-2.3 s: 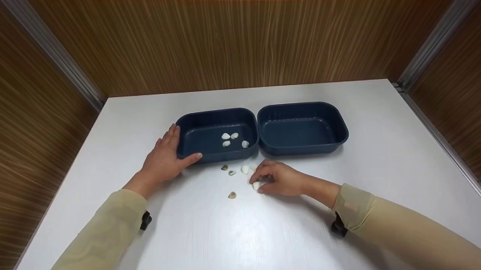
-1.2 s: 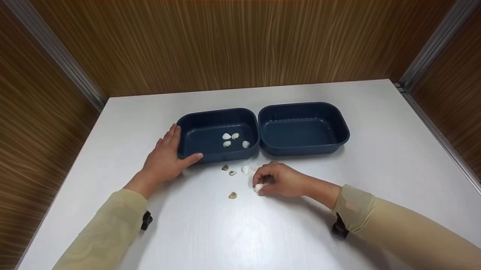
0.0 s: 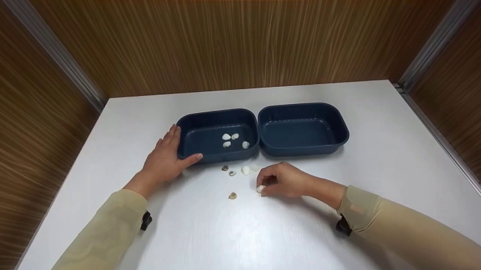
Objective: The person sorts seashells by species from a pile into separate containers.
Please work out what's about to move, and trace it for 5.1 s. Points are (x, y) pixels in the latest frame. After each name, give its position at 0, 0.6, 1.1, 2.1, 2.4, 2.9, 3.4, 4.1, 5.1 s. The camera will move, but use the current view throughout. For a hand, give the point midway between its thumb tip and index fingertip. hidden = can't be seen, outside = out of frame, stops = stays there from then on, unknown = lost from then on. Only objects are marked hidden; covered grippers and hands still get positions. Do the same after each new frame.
white seashell: (261, 189) (265, 188) (260, 169) (235, 130) (234, 130) (234, 142) stops
right hand: (265, 189) (270, 189) (265, 169) (240, 129) (239, 129) (240, 125) (251, 136) (264, 172) (260, 174)

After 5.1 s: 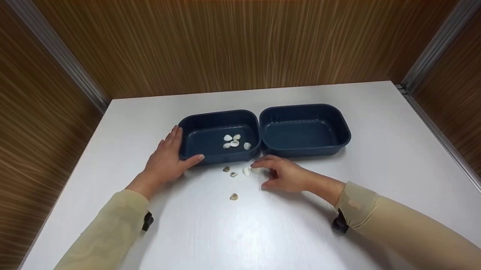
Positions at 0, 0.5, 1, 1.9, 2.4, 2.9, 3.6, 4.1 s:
white seashell: (256, 170) (256, 172) (257, 177) (260, 181) stops

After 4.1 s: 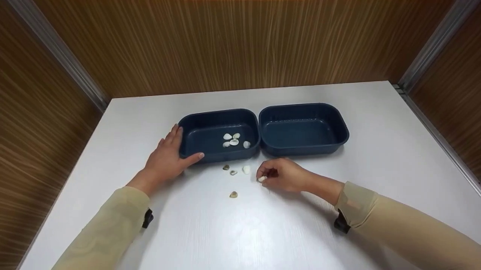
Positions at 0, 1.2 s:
white seashell: (262, 178) (244, 129)
right hand: (265, 180) (247, 129)

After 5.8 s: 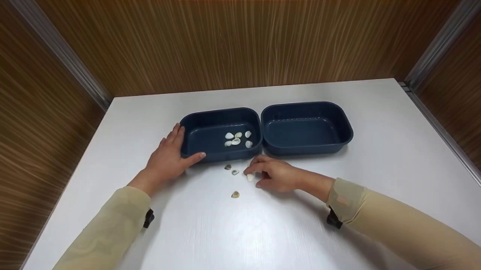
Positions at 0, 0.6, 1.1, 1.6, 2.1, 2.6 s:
white seashell: (250, 177) (254, 180) (255, 180) (256, 179) (257, 182) (259, 182)

